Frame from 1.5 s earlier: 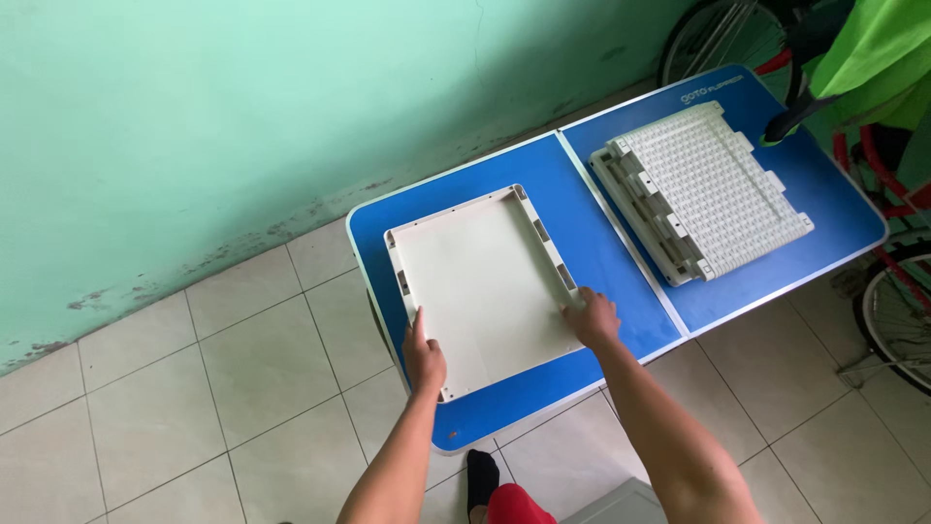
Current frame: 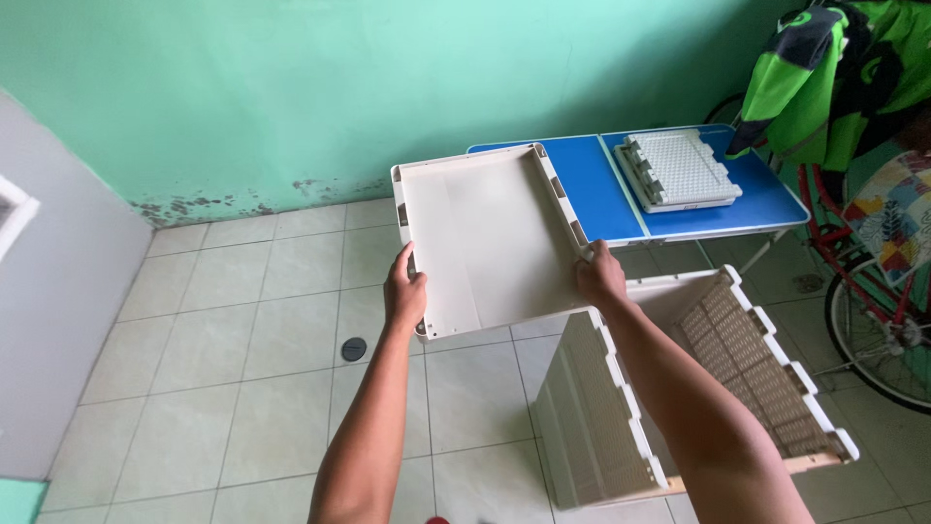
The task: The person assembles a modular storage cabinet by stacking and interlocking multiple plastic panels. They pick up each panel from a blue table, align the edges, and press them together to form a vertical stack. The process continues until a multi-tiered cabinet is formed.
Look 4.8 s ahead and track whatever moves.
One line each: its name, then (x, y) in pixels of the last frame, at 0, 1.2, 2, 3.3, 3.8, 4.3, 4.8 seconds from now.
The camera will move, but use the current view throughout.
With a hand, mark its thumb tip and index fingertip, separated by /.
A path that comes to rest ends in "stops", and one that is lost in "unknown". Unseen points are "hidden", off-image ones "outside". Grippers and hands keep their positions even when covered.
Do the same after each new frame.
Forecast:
white plastic shelf tray: (487, 237) (725, 363) (731, 362) (719, 361) (719, 367) (721, 366) (711, 364)
left hand: (421, 275)/(411, 243) (655, 429)/(612, 380) (665, 414)/(631, 371) (660, 411)/(622, 371) (659, 413)/(625, 375) (659, 417)/(624, 378) (657, 416)/(618, 383)
right hand: (578, 262)/(590, 251) (841, 393)/(850, 371) (832, 383)/(836, 371) (822, 382)/(815, 345) (828, 392)/(822, 355) (838, 396)/(831, 361) (820, 394)/(816, 358)

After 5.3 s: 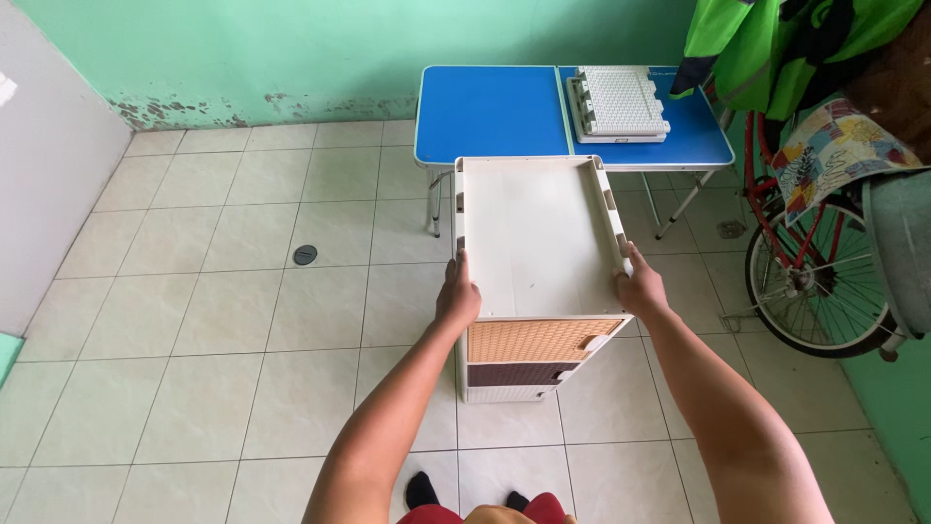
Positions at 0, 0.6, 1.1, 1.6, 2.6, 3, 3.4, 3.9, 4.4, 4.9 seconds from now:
white plastic shelf tray: (538, 236) (520, 232) (523, 220) (524, 224) (524, 219) (500, 237) (499, 246) (521, 227) (536, 250) (530, 275)
left hand: (470, 282)/(457, 248) (457, 277)/(440, 252) (453, 282)/(444, 265) (444, 280)/(443, 274) (459, 304)/(436, 272) (440, 343)/(419, 298) (438, 330)/(422, 296) (449, 274)/(439, 258) (454, 269)/(461, 251) (449, 272)/(458, 255)
right hand: (615, 271)/(630, 243) (488, 294)/(482, 265) (631, 291)/(642, 274) (605, 287)/(625, 260) (632, 298)/(661, 276) (589, 391)/(634, 371) (603, 388)/(639, 360) (618, 322)/(634, 286) (618, 282)/(623, 264) (618, 289)/(618, 274)

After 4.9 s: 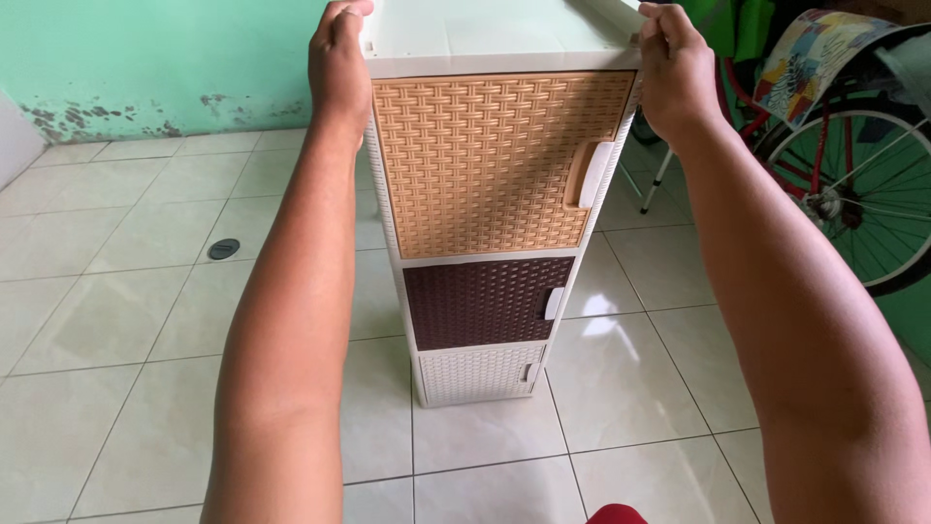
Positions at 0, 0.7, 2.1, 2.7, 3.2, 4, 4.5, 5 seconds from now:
white plastic shelf tray: (495, 20) (500, 18) outside outside outside outside outside outside
left hand: (350, 11)/(371, 3) (344, 18)/(367, 10) (322, 28)/(317, 7) outside outside outside outside outside
right hand: (647, 24)/(642, 10) (642, 31)/(642, 7) outside/(651, 32) outside outside outside outside outside

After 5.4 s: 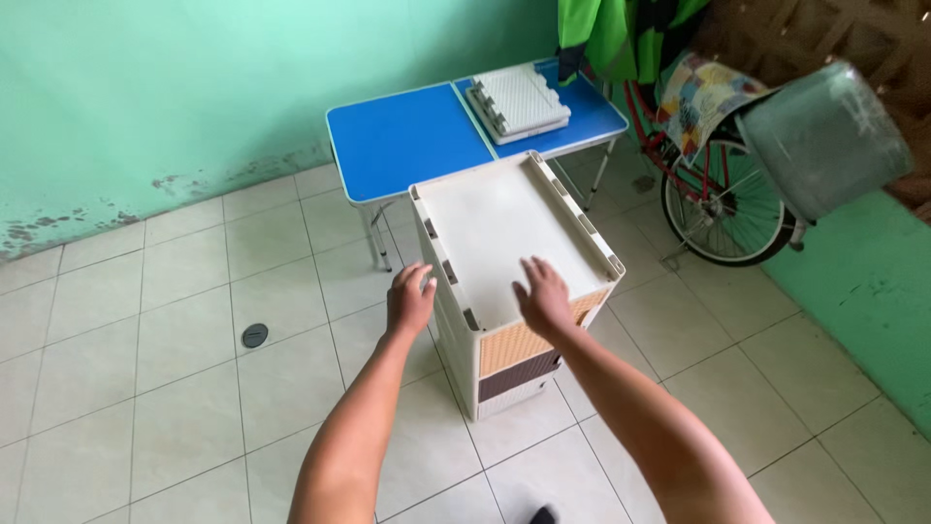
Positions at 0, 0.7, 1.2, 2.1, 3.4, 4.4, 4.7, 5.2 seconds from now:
white plastic shelf tray: (512, 239) (507, 233) (485, 233) (481, 230) (497, 243) (519, 247) (528, 252) (550, 244)
left hand: (432, 277)/(428, 263) (415, 263)/(406, 245) (426, 223)/(418, 194) (427, 228)/(417, 200) (423, 226)/(408, 204) (561, 172)/(551, 161) (567, 183)/(548, 167) (577, 173)/(536, 161)
right hand: (514, 283)/(523, 256) (457, 275)/(471, 261) (443, 267)/(464, 260) (432, 266)/(456, 253) (546, 284)/(570, 269) (591, 183)/(593, 203) (587, 202)/(596, 210) (624, 167)/(613, 184)

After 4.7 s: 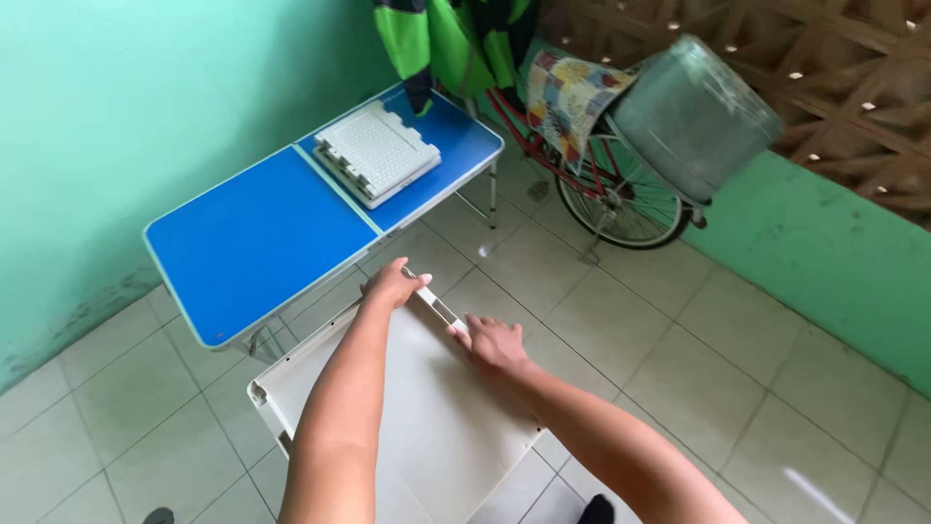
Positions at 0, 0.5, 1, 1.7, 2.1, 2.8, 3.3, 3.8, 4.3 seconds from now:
white plastic shelf tray: (400, 415) (402, 414) (411, 399) (404, 360) (407, 366) (391, 390) (368, 427) (392, 402) (392, 402)
left hand: (428, 280)/(402, 259) (435, 269)/(383, 266) (444, 256)/(380, 269) (380, 253)/(327, 285) (368, 273)/(326, 279) (345, 286)/(308, 308) (317, 315)/(288, 335) (333, 280)/(295, 285) (384, 144)/(354, 128)
right hand: (452, 330)/(468, 321) (485, 256)/(482, 265) (431, 215)/(420, 216) (364, 219)/(343, 222) (379, 253)/(343, 242) (287, 304)/(285, 327) (280, 349)/(242, 370) (303, 250)/(271, 265) (383, 118)/(369, 115)

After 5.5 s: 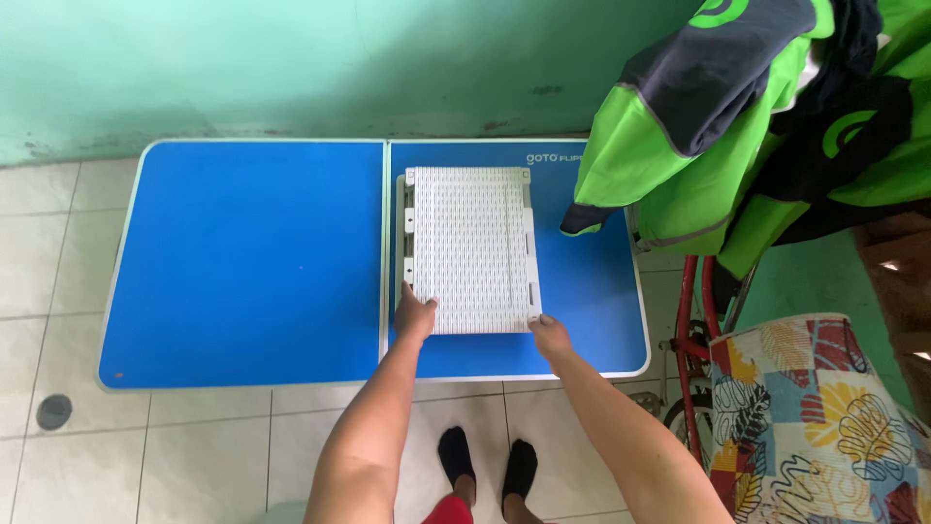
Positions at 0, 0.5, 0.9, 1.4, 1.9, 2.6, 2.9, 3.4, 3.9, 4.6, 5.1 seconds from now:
white woven side panel with tabs: (470, 249) (476, 236) (512, 241) outside outside outside outside outside outside outside outside
left hand: (435, 300)/(400, 279) (438, 291)/(404, 272) (462, 349)/(390, 320) outside outside outside outside outside outside outside outside
right hand: (529, 320)/(531, 316) (546, 293)/(558, 297) (664, 341)/(657, 331) outside outside outside outside outside outside outside outside

